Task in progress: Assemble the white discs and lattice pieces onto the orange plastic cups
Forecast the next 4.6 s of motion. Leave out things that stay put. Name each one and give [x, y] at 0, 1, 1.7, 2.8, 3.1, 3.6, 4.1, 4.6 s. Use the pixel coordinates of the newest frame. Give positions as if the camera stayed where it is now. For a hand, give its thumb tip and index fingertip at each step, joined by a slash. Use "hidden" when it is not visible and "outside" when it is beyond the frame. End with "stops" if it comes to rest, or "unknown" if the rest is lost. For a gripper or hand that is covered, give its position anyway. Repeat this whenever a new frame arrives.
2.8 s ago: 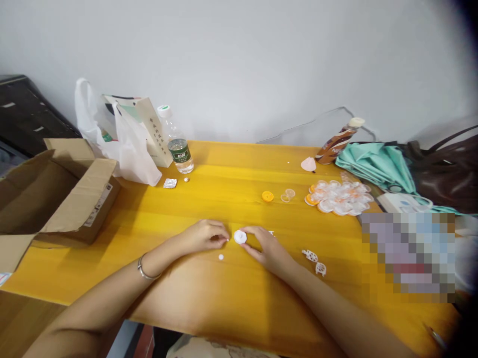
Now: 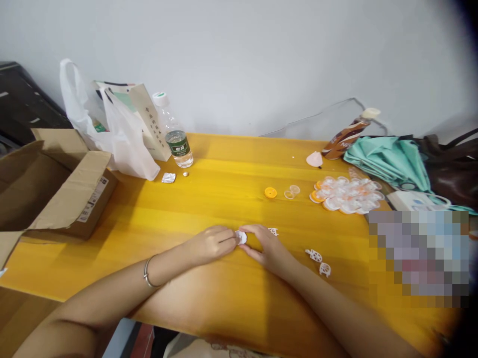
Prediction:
orange plastic cup: [270, 192] [270, 192] [270, 192] [271, 194] [259, 195] [235, 224] [243, 232] [244, 239]
left hand: [236, 245]/[237, 245] [231, 231]/[235, 225] [236, 236]/[237, 229] [275, 200]/[283, 186] [261, 199]/[264, 192] [231, 224]/[235, 216] [241, 239]/[249, 222] [242, 245]/[255, 230]
right hand: [244, 245]/[240, 231] [247, 245]/[242, 232] [241, 246]/[240, 229] [246, 246]/[249, 228] [246, 247]/[249, 229] [246, 245]/[248, 228] [245, 244]/[245, 226] [246, 246]/[242, 230]

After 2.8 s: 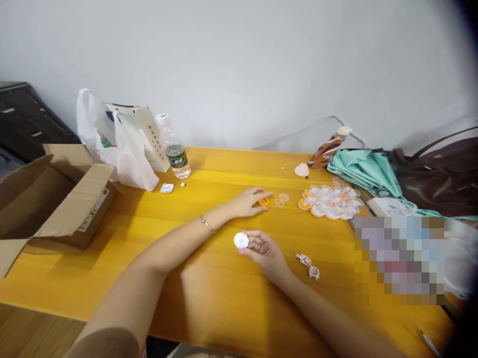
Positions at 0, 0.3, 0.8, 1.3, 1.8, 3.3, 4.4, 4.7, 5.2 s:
orange plastic cup: [263, 202] [252, 202] [229, 228] [236, 235] [237, 241] [236, 243] [219, 233] [217, 236] [217, 236]
left hand: [267, 208]/[274, 194] [254, 207]/[257, 200] [225, 229]/[230, 222] [235, 243]/[243, 227] [236, 249]/[247, 234] [236, 251]/[243, 239] [221, 240]/[228, 231] [227, 239]/[233, 226] [234, 243]/[238, 241]

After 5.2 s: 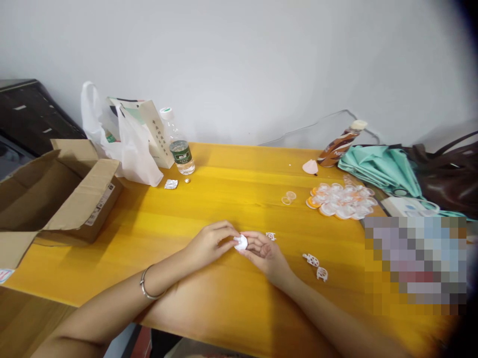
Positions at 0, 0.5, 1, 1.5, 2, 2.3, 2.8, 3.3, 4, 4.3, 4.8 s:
white round disc: [241, 243] [242, 242] [242, 243] [242, 243] [239, 242] [237, 245] [237, 272] [238, 279] [238, 256] [237, 252] [237, 252]
left hand: [237, 242]/[242, 239] [235, 245]/[237, 243] [236, 243]/[238, 243] [238, 243]/[235, 245] [240, 244]/[237, 237] [234, 238]/[241, 238] [239, 265]/[240, 271] [244, 272]/[243, 284] [237, 247]/[240, 247] stops
right hand: [240, 252]/[241, 236] [241, 251]/[240, 236] [240, 252]/[241, 236] [241, 252]/[241, 236] [238, 252]/[238, 236] [239, 254]/[235, 237] [244, 283]/[244, 277] [246, 286]/[246, 284] [239, 266]/[235, 253] [238, 261]/[233, 247] [237, 260]/[231, 247]

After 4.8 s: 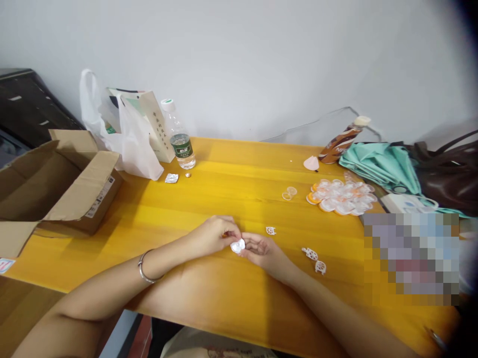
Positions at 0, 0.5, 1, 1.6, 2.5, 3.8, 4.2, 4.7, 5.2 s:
white round disc: [238, 245] [238, 243] [245, 230] [246, 233] [241, 240] hidden hidden hidden hidden
orange plastic cup: hidden hidden [228, 223] [240, 233] [236, 238] hidden [232, 223] stops
white lattice piece: [310, 254] [310, 254] [310, 254] [310, 254] [310, 254] [283, 236] [242, 237] [233, 216] [233, 217]
left hand: [239, 238]/[241, 241] [237, 229]/[236, 228] [229, 231]/[235, 221] [239, 243]/[246, 228] [238, 249]/[247, 233] [238, 249]/[246, 229] [235, 243]/[241, 238] [226, 225]/[229, 222] [225, 225]/[229, 221]
right hand: [238, 253]/[231, 240] [239, 251]/[233, 235] [245, 239]/[244, 222] [243, 243]/[241, 227] [242, 246]/[247, 226] [284, 234]/[283, 237] [245, 231]/[245, 226] [270, 231]/[267, 230] [267, 222]/[264, 220]

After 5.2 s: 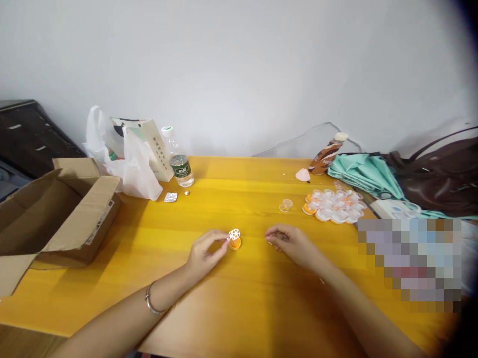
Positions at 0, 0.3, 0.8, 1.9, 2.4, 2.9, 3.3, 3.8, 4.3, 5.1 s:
white lattice piece: [235, 235] [235, 235] [238, 242] [240, 248] [241, 248] [242, 249] [240, 245] [240, 245] [239, 243] [236, 240]
white lattice piece: [270, 238] [264, 236] [253, 241] [244, 246] [245, 245] [246, 247] [244, 244] [244, 243] [242, 241] [240, 238]
white lattice piece: [323, 279] [323, 279] [323, 279] [323, 279] [323, 279] [323, 279] [323, 279] [323, 279] [323, 279] [243, 229]
left hand: [227, 243]/[231, 239] [227, 243]/[231, 239] [231, 250]/[237, 245] [233, 254]/[239, 250] [233, 255]/[240, 251] [233, 256]/[240, 252] [232, 251]/[236, 247] [233, 251]/[236, 247] [232, 250]/[234, 247] [231, 247]/[234, 245]
right hand: [268, 236]/[265, 235] [262, 238]/[261, 235] [253, 242]/[251, 235] [244, 252]/[243, 245] [244, 250]/[245, 243] [243, 250]/[246, 245] [245, 251]/[243, 240] [258, 231]/[257, 239] [320, 279]/[318, 264] [247, 232]/[243, 225]

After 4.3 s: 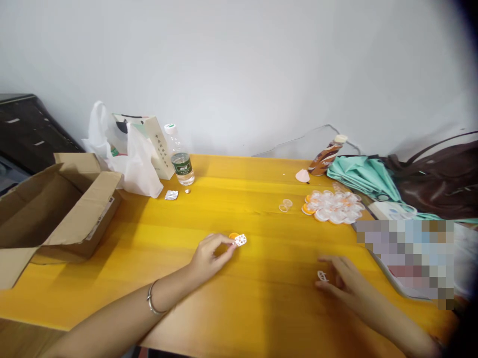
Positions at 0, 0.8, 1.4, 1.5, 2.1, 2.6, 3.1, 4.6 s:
white lattice piece: [240, 241] [238, 237] [238, 240] [238, 240] [239, 241] [233, 228] [241, 232] [236, 238]
white lattice piece: [323, 276] [245, 226] [239, 236] [240, 237] [241, 239] hidden hidden hidden
left hand: [232, 247]/[234, 244] [231, 244]/[234, 242] [231, 246]/[233, 246] [231, 247]/[232, 247] [231, 248]/[233, 249] [229, 234]/[231, 239] [235, 246]/[233, 230] [237, 247]/[239, 236]
right hand: [319, 277]/[316, 263] [248, 230]/[243, 223] [240, 241]/[235, 235] [240, 241]/[236, 235] [239, 242]/[236, 233] [240, 239]/[239, 225] [239, 234]/[240, 229] [273, 207]/[275, 195]

